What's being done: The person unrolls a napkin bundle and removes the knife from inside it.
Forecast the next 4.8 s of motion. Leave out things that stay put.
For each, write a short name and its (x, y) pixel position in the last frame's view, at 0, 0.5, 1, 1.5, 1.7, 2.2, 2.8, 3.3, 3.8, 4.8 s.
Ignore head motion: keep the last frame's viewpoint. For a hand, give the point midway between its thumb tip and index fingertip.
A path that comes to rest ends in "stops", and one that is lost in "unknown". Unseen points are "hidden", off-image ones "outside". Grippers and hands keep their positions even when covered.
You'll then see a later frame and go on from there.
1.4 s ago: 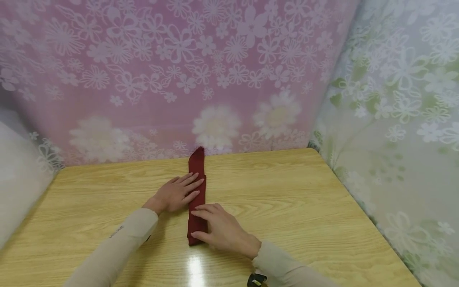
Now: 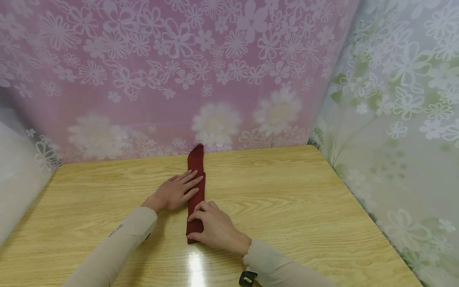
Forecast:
right hand: (194, 229) (193, 230) (194, 231) (195, 229) (196, 228) (193, 231) (202, 226) (212, 221) (222, 218) (242, 225)

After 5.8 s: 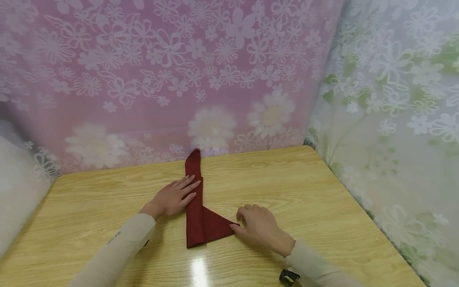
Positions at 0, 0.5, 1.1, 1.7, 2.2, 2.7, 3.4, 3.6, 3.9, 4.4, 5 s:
dark red cloth napkin: (196, 206) (195, 206) (195, 206) (195, 206) (195, 206) (195, 206) (210, 205) (214, 205) (217, 204) stops
right hand: (240, 223) (233, 216) (229, 219) (228, 220) (227, 224) (229, 225) (242, 225) (247, 224) (250, 223) stops

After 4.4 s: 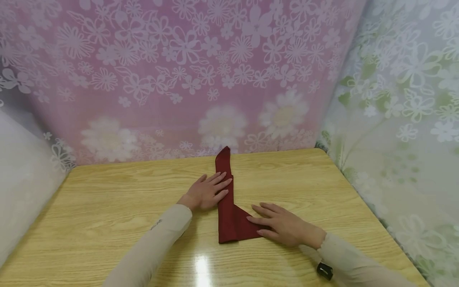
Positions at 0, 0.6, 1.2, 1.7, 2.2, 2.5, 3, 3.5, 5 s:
dark red cloth napkin: (227, 204) (227, 206) (227, 206) (228, 210) (228, 209) (227, 208) (226, 208) (225, 208) (214, 210)
left hand: (235, 185) (235, 185) (237, 188) (244, 193) (242, 197) (239, 197) (239, 197) (235, 194) (216, 195)

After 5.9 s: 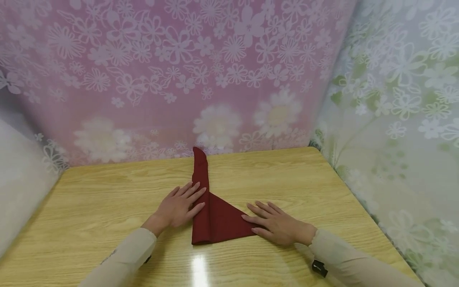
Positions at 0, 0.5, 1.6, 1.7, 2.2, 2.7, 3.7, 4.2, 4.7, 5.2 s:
dark red cloth napkin: (209, 209) (209, 209) (210, 210) (209, 210) (209, 209) (206, 210) (197, 210) stops

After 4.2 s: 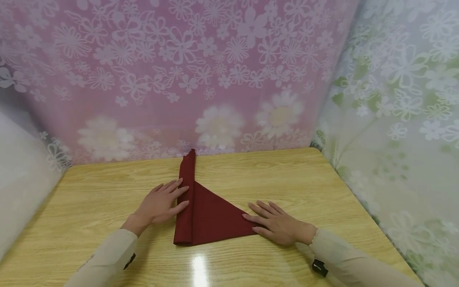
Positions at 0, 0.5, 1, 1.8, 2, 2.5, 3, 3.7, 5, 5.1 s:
dark red cloth napkin: (199, 209) (200, 210) (200, 209) (199, 210) (198, 210) (198, 210) (198, 211) (197, 210) (189, 209) (189, 209)
left hand: (194, 195) (207, 199) (204, 202) (195, 204) (193, 203) (194, 203) (196, 198) (192, 197) (178, 197) (178, 197)

